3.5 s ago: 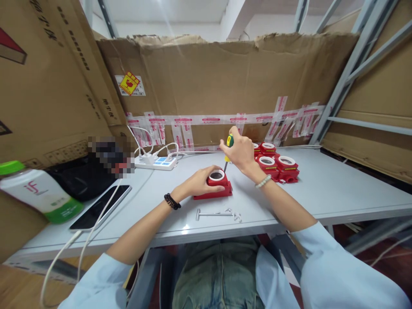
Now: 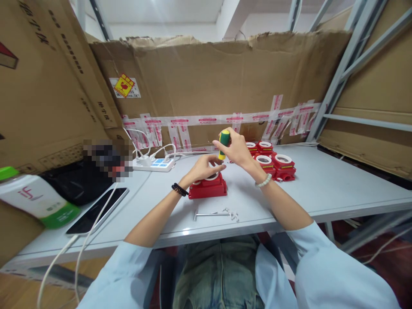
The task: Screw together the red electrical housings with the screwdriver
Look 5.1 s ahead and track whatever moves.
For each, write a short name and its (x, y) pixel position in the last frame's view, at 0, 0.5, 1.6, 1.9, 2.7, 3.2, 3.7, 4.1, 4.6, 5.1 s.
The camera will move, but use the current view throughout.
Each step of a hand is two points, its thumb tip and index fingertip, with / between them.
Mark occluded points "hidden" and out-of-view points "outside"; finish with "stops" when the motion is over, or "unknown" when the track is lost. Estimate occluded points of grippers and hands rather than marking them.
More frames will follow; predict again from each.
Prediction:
green and yellow screwdriver: (223, 146) (230, 142) (234, 141) (233, 142) (214, 159) (209, 159) (208, 159) stops
red housing cover: (207, 183) (207, 183) (207, 183) (207, 183) (221, 183) stops
red housing base: (207, 192) (207, 192) (207, 192) (207, 192) (224, 192) stops
white plastic ring: (211, 175) (211, 175) (211, 175) (211, 175) (224, 175) (224, 174) (224, 174) (225, 174) hidden hidden
left hand: (225, 166)/(223, 165) (220, 173)/(217, 173) (214, 206)/(217, 207) (213, 201)/(215, 203) (222, 194)/(218, 182) (220, 194)/(216, 183) (221, 193)/(217, 182) (220, 193)/(215, 186) (214, 181)/(212, 184) (215, 181)/(210, 181)
right hand: (214, 141)/(221, 139) (220, 135)/(229, 135) (225, 133)/(233, 134) (224, 133)/(232, 133) (207, 152)/(211, 148) (198, 156)/(205, 150) (194, 151)/(210, 149) (199, 159)/(202, 152) (195, 157)/(199, 150) (197, 157)/(199, 146)

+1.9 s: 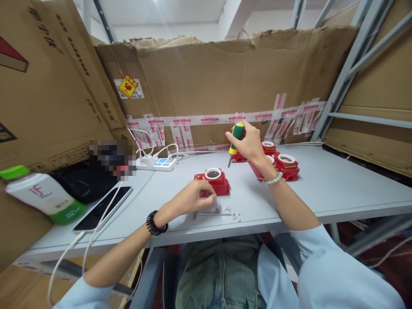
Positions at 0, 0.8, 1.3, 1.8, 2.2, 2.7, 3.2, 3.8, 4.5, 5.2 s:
green and yellow screwdriver: (235, 142) (216, 159) (211, 159) (210, 158) (211, 158) (208, 158) (208, 156) (210, 156) (208, 156) (215, 153)
red housing cover: (212, 179) (223, 182) stops
red housing base: (218, 190) (226, 192) stops
white plastic ring: (213, 173) (226, 175) (226, 174) (227, 174) (227, 173) hidden hidden hidden hidden (225, 172)
left hand: (215, 200)/(216, 203) (224, 194)/(219, 181) (222, 193)/(218, 182) (223, 193)/(219, 182) (222, 193)/(217, 185) (216, 181)/(214, 183) (217, 180)/(211, 180) (217, 180)/(214, 183) (216, 180)/(211, 184) (214, 184)/(209, 186)
right hand: (226, 133)/(234, 133) (208, 151)/(213, 148) (200, 155)/(207, 149) (196, 151)/(212, 149) (201, 158)/(204, 151) (196, 156)/(201, 149) (198, 157)/(201, 146) (200, 156)/(203, 145) (198, 157)/(203, 147) (202, 149)/(210, 143)

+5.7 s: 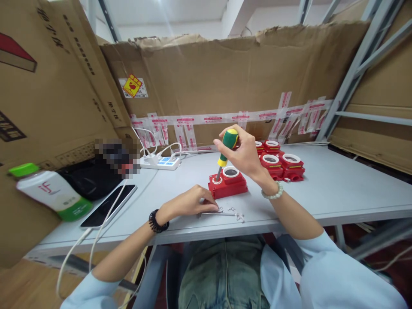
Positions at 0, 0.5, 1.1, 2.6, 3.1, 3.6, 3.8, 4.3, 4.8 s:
green and yellow screwdriver: (226, 149) (215, 151) (209, 149) (210, 148) (208, 150) (210, 148) (210, 149) (213, 149) (214, 149)
left hand: (219, 210)/(218, 212) (219, 191)/(217, 180) (220, 192)/(215, 184) (215, 170)/(214, 172) (216, 171)/(212, 171) (216, 169)/(214, 168) (216, 169)/(210, 171) (216, 168)/(215, 167) (212, 177)/(213, 175)
right hand: (215, 141)/(223, 140) (208, 144)/(215, 145) (199, 143)/(207, 138) (202, 149)/(209, 146) (203, 153)/(208, 150) (201, 149)/(211, 148) (201, 149)/(210, 148) (201, 148)/(206, 145) (202, 146)/(216, 147)

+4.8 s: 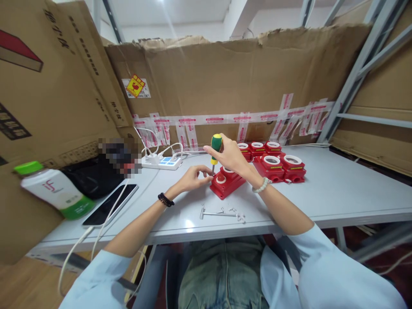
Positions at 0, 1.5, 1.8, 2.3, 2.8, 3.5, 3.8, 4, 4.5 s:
green and yellow screwdriver: (216, 149) (238, 135) (239, 137) (239, 138) (240, 139) (241, 139) (257, 128) (250, 138) (248, 144)
red housing cover: (227, 179) (227, 179) (227, 179) (227, 179) (227, 179) (227, 179) (229, 177) (230, 176) (219, 157)
white plastic ring: (229, 170) (229, 170) (229, 170) (229, 170) (229, 170) (229, 170) (231, 167) (230, 168) (216, 150)
left hand: (213, 177)/(214, 175) (182, 179)/(180, 180) (186, 184)/(185, 185) (210, 203)/(209, 203) (217, 214)/(215, 211) (212, 217)/(211, 213) (232, 190)/(222, 164) (236, 187)/(228, 162) (224, 167)/(213, 147)
right hand: (204, 147)/(217, 147) (231, 129)/(236, 120) (232, 132)/(237, 124) (232, 132)/(237, 126) (233, 133)/(237, 125) (234, 133)/(237, 125) (247, 126)/(252, 116) (243, 139)/(244, 132) (238, 147)/(243, 148)

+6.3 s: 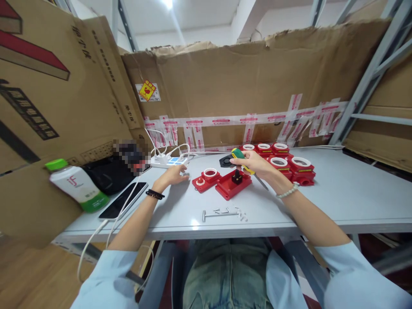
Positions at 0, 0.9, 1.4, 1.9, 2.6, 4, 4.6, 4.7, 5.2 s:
green and yellow screwdriver: (241, 160) (238, 161) (245, 157) (245, 161) (231, 170) (244, 159) (241, 161) (241, 162) (234, 171)
red housing cover: (206, 179) (206, 179) (209, 174) (230, 157) (218, 167) (230, 151) (228, 153) (226, 154) (220, 161)
white plastic ring: (210, 173) (210, 173) (208, 166) (223, 149) (209, 165) (221, 151) (220, 153) (218, 154) (198, 161)
black square plate: (226, 161) (175, 180) stops
left hand: (190, 176)/(188, 170) (185, 182)/(182, 172) (215, 167)/(213, 159) (224, 154)/(225, 141) (211, 146)/(211, 169) (222, 161)/(223, 151) (220, 159)/(221, 149) (218, 155)/(219, 156) (197, 147)/(196, 166)
right hand: (228, 161)/(235, 162) (223, 164)/(228, 163) (228, 156)/(234, 155) (230, 155)/(228, 148) (229, 172)/(216, 155) (228, 168)/(233, 139) (226, 171)/(232, 142) (226, 171)/(230, 143) (228, 172)/(218, 157)

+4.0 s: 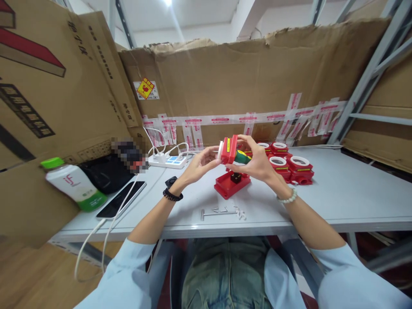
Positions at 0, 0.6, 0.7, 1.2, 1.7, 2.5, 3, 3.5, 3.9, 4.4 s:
green and yellow screwdriver: (243, 158) (241, 160) (241, 161) (233, 170) (239, 162) (261, 141) (260, 143) (265, 140) (266, 138) (273, 135)
red housing cover: (229, 150) (227, 152) (226, 153) (220, 160) (227, 151) (233, 171) (226, 170) (201, 156) (202, 153) (201, 157)
red housing base: (232, 184) (232, 184) (232, 184) (232, 184) (232, 184) (236, 186) (227, 180) (201, 164) stops
white plastic ring: (221, 150) (219, 152) (217, 153) (198, 160) (184, 167) (168, 175) stops
left hand: (221, 160)/(222, 150) (219, 158)/(221, 148) (218, 153)/(218, 155) (197, 146)/(195, 165) (173, 173)/(165, 176) (238, 179)/(233, 161) (227, 178)/(221, 163) (206, 159)/(195, 153) (208, 157)/(197, 149) (220, 155)/(213, 144)
right hand: (227, 167)/(232, 138) (226, 170)/(231, 141) (225, 170)/(230, 142) (227, 171)/(217, 156) (226, 168)/(230, 140) (248, 141)/(254, 139) (248, 143)/(252, 143) (253, 141)/(257, 141) (255, 139)/(259, 140) (261, 135)/(265, 135)

